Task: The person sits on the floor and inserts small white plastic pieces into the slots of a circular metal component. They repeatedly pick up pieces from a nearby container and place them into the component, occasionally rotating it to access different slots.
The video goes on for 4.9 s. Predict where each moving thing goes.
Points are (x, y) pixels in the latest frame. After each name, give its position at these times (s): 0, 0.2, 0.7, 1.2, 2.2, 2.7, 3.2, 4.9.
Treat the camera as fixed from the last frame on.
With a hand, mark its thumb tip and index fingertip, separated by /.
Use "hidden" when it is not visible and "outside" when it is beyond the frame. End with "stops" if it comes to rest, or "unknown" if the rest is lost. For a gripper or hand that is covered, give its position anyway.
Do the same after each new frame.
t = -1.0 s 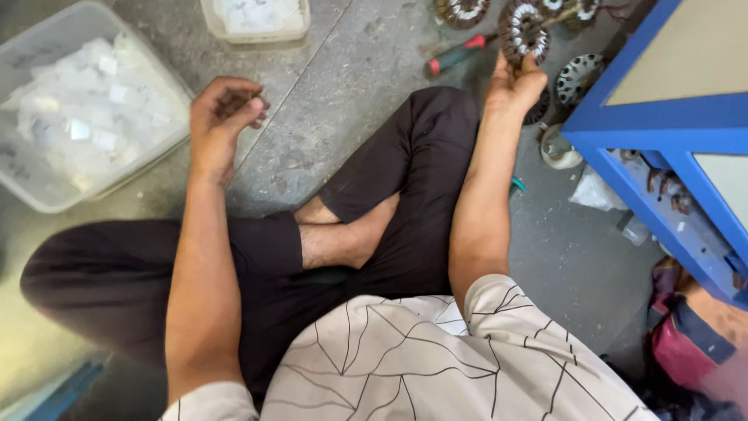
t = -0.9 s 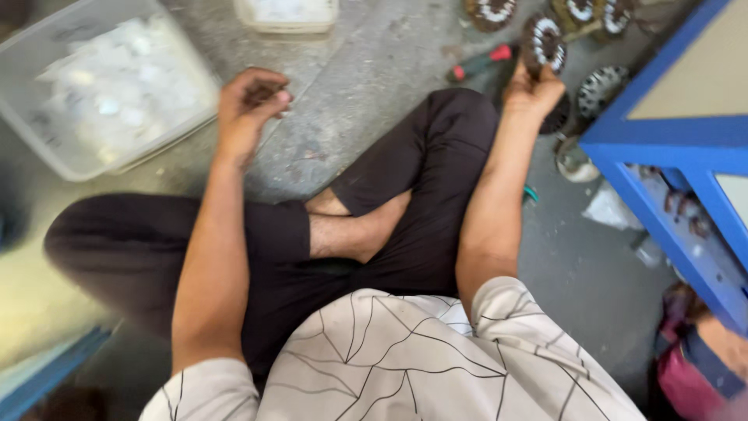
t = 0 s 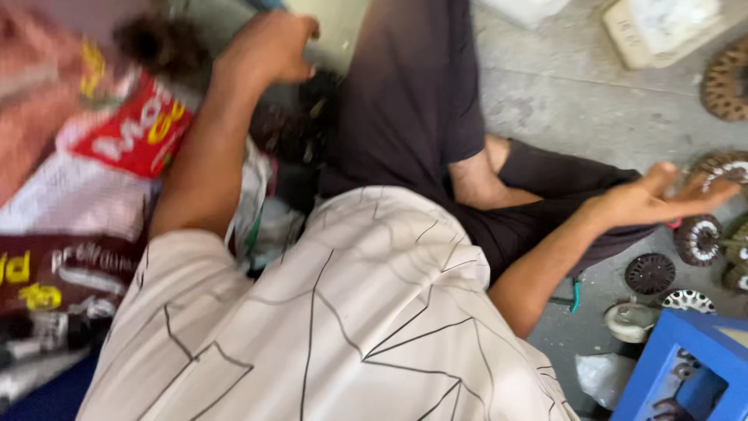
dark slotted metal stator with shaft: hidden (327, 86) (331, 36) (528, 54) (574, 93) (562, 94) (566, 97) (572, 93)
left hand: (311, 72)/(314, 33) (320, 103)/(306, 72) (330, 35)/(309, 49) (499, 49)/(467, 76) (588, 73)/(559, 85) outside (593, 65)/(589, 35) (615, 54)/(598, 52)
right hand: (681, 163)/(747, 190) (596, 150)/(660, 148) (587, 160)/(627, 145) (575, 106)/(568, 84) (586, 88)/(586, 97) (578, 83)/(582, 91) (574, 90)/(577, 98) unknown

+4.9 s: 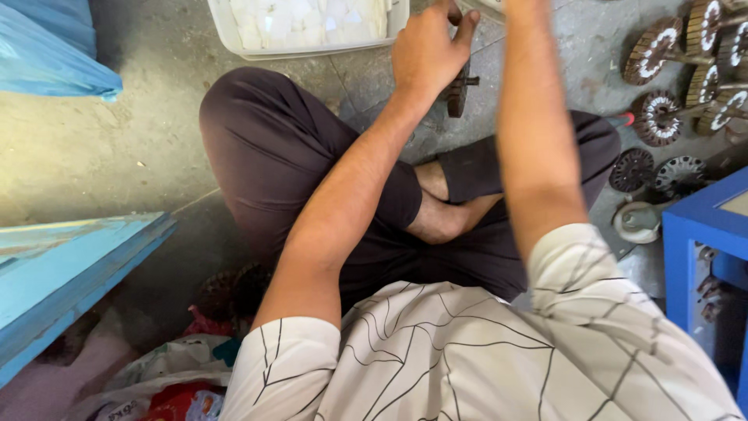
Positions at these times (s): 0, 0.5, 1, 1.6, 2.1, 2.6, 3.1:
dark slotted metal stator with shaft: (458, 84) (459, 82) (471, 95) (445, 125) (445, 125) (445, 125) (458, 108)
left hand: (474, 21)/(456, 23) (469, 22)/(460, 22) (496, 35)/outside (490, 75)/(486, 72) (484, 70)/(482, 66) (474, 82)/(479, 68) (468, 86)/(445, 79)

